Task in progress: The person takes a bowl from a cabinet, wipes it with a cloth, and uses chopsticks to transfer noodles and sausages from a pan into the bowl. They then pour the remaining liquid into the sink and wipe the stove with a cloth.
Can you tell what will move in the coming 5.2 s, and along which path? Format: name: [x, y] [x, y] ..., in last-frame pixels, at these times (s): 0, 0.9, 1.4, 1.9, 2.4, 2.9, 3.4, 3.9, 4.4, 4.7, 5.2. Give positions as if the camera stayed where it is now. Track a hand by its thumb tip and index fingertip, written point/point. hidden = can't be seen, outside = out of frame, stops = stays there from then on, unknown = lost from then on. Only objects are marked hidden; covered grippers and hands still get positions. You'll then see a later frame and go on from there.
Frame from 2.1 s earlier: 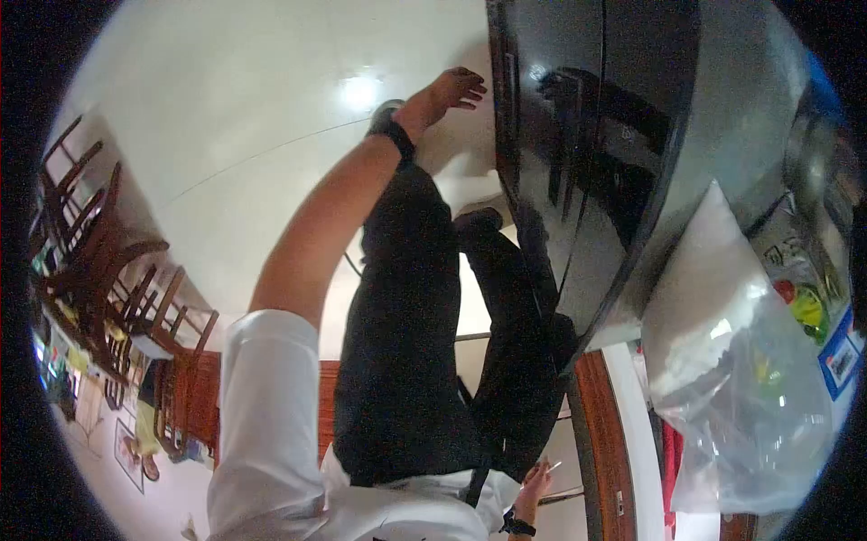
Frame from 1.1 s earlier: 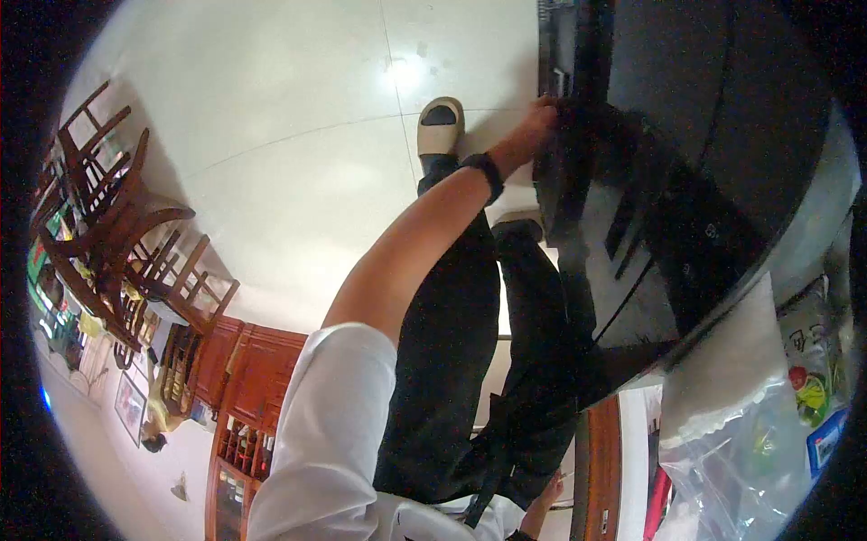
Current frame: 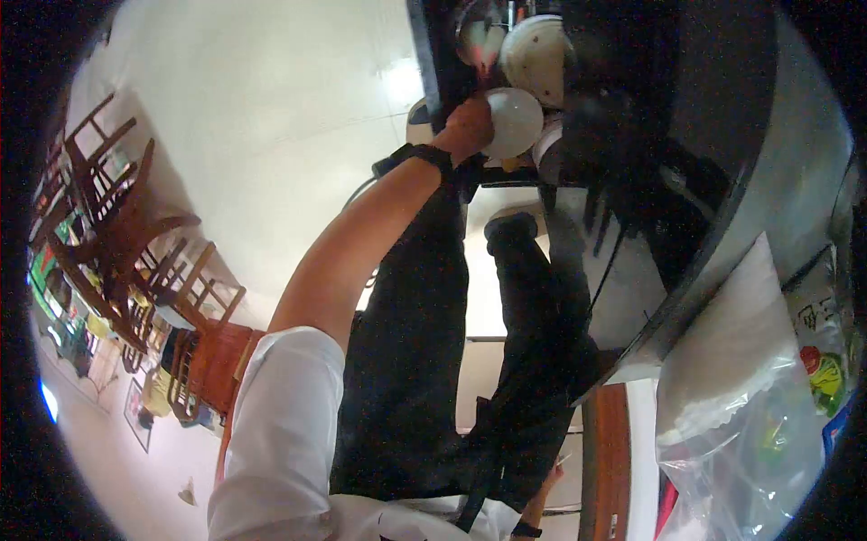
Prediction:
white bowl: [509, 123] [252, 534] hidden hidden outside [651, 528] [713, 509] [761, 476] [803, 438] [801, 434] [804, 427]
pair of white chopsticks: [561, 461] [618, 449] [622, 455] outside outside [630, 539] [722, 500] [772, 477] [814, 438] [813, 434] [816, 427]
left hand: [484, 123]/[489, 107] [235, 536]/[218, 487] unknown
right hand: [551, 460]/[540, 461] [617, 440]/[604, 442] [647, 448]/[638, 440] outside/[594, 539] [585, 540]/outside outside/[646, 532] [719, 503]/[726, 497] [760, 468]/[767, 456] [735, 504]/[736, 499] [726, 506]/[725, 499] [723, 517]/[720, 512]

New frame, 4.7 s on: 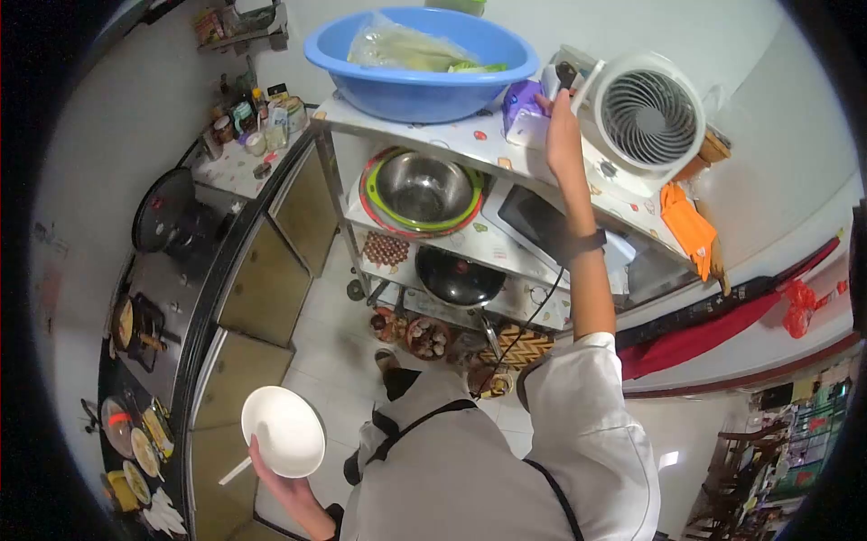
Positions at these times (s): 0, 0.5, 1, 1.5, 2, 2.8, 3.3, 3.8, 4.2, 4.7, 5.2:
white bowl: [283, 431] [235, 387] [212, 411] [203, 468] [188, 465] [154, 425] [163, 445] [152, 444] [155, 413] [152, 386] [150, 386]
pair of white chopsticks: [238, 469] [193, 420] [180, 448] [191, 510] [186, 515] [173, 487] [188, 504] [165, 494] [161, 470] [118, 291] [112, 294]
white wiping tissue: hidden [557, 69] [199, 252] [218, 441] [235, 455] [176, 289] stops
left hand: [251, 445]/[259, 429] [204, 395]/[216, 382] [180, 424]/[195, 407] [186, 478]/[184, 461] [180, 481]/[172, 463] [159, 453]/[167, 448] [171, 473]/[182, 470] [155, 471]/[154, 456] [149, 442]/[151, 426] [147, 412]/[155, 406] [152, 405]/[160, 405]
right hand: [564, 97]/[538, 100] [577, 28]/[558, 43] [171, 316]/[162, 294] [203, 456]/[199, 454] [211, 468]/[211, 465] [163, 288]/[164, 284] [152, 300]/[147, 290] [143, 411]/[134, 417] [144, 412]/[142, 411] [109, 268]/[121, 281] [102, 275]/[111, 284]

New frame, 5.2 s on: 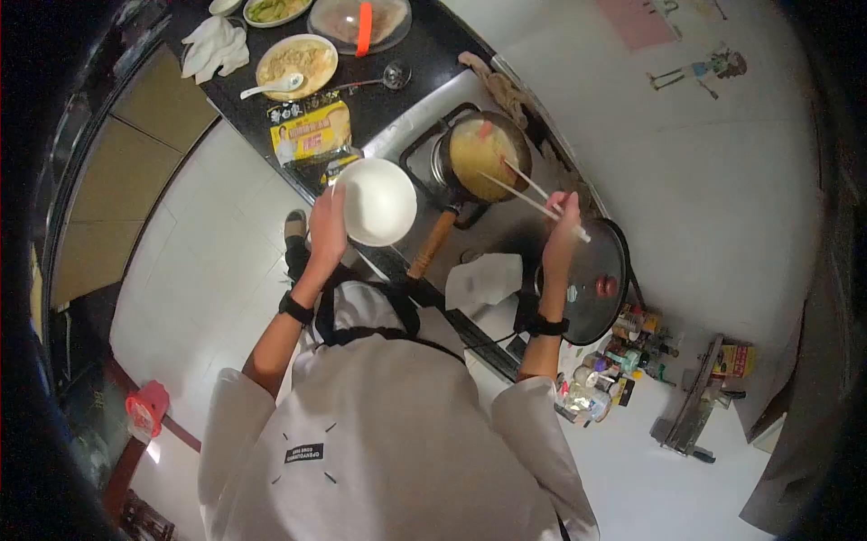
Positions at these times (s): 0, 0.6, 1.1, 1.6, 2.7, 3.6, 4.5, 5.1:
pair of white chopsticks: [539, 200] [553, 212] [563, 248] [552, 254] [506, 222] [410, 216] [399, 195] [417, 178]
small pan with wooden handle: [485, 157] [485, 157] [489, 158] [482, 173] [410, 179] [351, 160] [317, 165] [326, 166]
yellow noodles: [482, 162] [482, 162] [482, 162] [476, 181] [405, 201] [353, 181] [325, 184] [331, 192]
left hand: [344, 197]/[343, 197] [401, 225]/[385, 206] [467, 241]/[447, 247] [439, 259]/[421, 263] [368, 301]/[354, 309] [334, 290]/[322, 301] [316, 291]/[307, 306] [317, 291]/[307, 304]
right hand: [576, 199]/[554, 209] [592, 213]/[568, 217] [603, 260]/[578, 258] [600, 264]/[568, 265] [552, 195]/[513, 218] [424, 191]/[411, 210] [428, 172]/[420, 192] [451, 141]/[427, 169]

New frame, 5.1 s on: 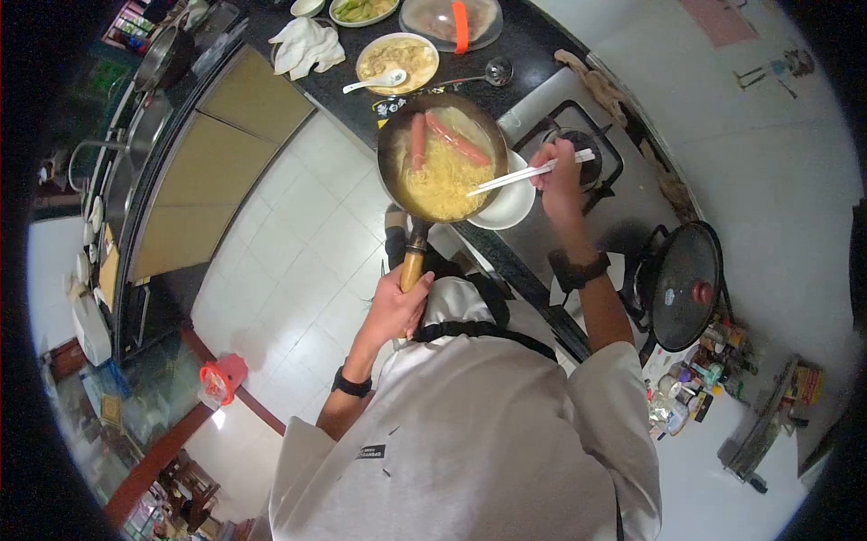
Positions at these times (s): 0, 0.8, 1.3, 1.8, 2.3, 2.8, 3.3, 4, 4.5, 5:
pair of white chopsticks: [531, 173] [533, 180] [575, 156] [628, 99] [568, 180] [596, 194] [552, 156] [535, 174] [578, 182] [598, 196]
small pan with wooden handle: [442, 158] [449, 146] [451, 135] [434, 131] [417, 134] [440, 140] [460, 141] [466, 140] [455, 133] [447, 131]
yellow noodles: [446, 183] [459, 181] [495, 161] [548, 122] [487, 172] [493, 196] [473, 184] [483, 185] [499, 176] [489, 198]
left hand: [431, 276]/[420, 288] [431, 264]/[421, 276] [436, 254]/[424, 266] [422, 248]/[416, 256] [408, 253]/[402, 264] [422, 254]/[411, 266] [439, 256]/[428, 266] [444, 254]/[432, 263] [439, 247]/[428, 257] [432, 247]/[421, 257]
right hand: [562, 137]/[540, 165] [573, 160]/[567, 179] [632, 154]/[629, 170] [702, 120]/[702, 137] [631, 180]/[615, 187] [663, 183]/[626, 202] [571, 118]/[560, 146] [584, 155]/[575, 172] [650, 160]/[628, 184] [667, 172]/[629, 197]

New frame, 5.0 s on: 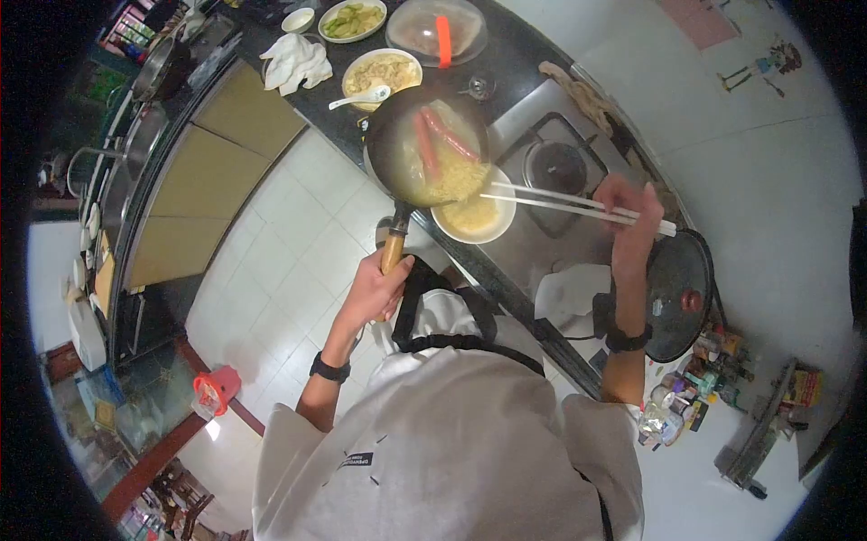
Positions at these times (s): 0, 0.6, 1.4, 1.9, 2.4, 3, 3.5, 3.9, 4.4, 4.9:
pair of white chopsticks: [576, 207] [553, 143] [518, 185] [552, 196] [580, 190] [527, 172] [533, 196] [543, 206] [566, 166] [535, 174]
small pan with wooden handle: [427, 146] [434, 151] [443, 152] [432, 139] [438, 143] [447, 148] [434, 139] [431, 134] [437, 143] [439, 146]
yellow noodles: [469, 212] [459, 193] [473, 198] [471, 201] [465, 216] stops
right hand: [646, 180]/[608, 207] [588, 93]/[576, 133] [559, 155]/[551, 175] [592, 163]/[569, 188] [648, 164]/[617, 191] [558, 137]/[556, 163] [579, 162]/[567, 186] [587, 177]/[562, 205] [621, 118]/[595, 155] [568, 137]/[573, 160]

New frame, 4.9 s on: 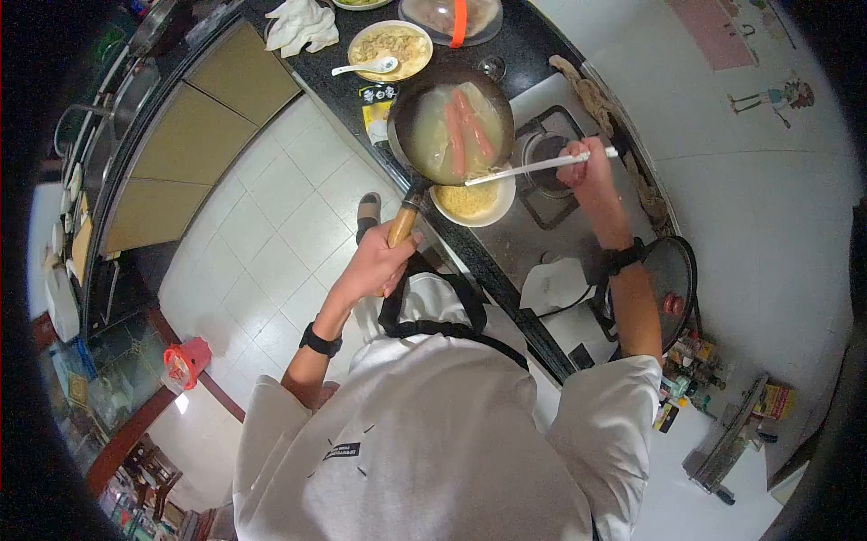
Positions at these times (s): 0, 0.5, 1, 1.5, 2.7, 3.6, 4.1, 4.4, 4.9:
pair of white chopsticks: [542, 166] [555, 191] [560, 191] [533, 183] [585, 215] [515, 189] [505, 186] [541, 183] [508, 152]
right hand: [580, 135]/[583, 158] [605, 162]/[586, 186] [613, 174]/[586, 193] [581, 178]/[575, 199] [627, 200]/[596, 218] [569, 178]/[536, 189] [558, 186]/[541, 198] [615, 182]/[569, 192] [564, 124]/[527, 147]

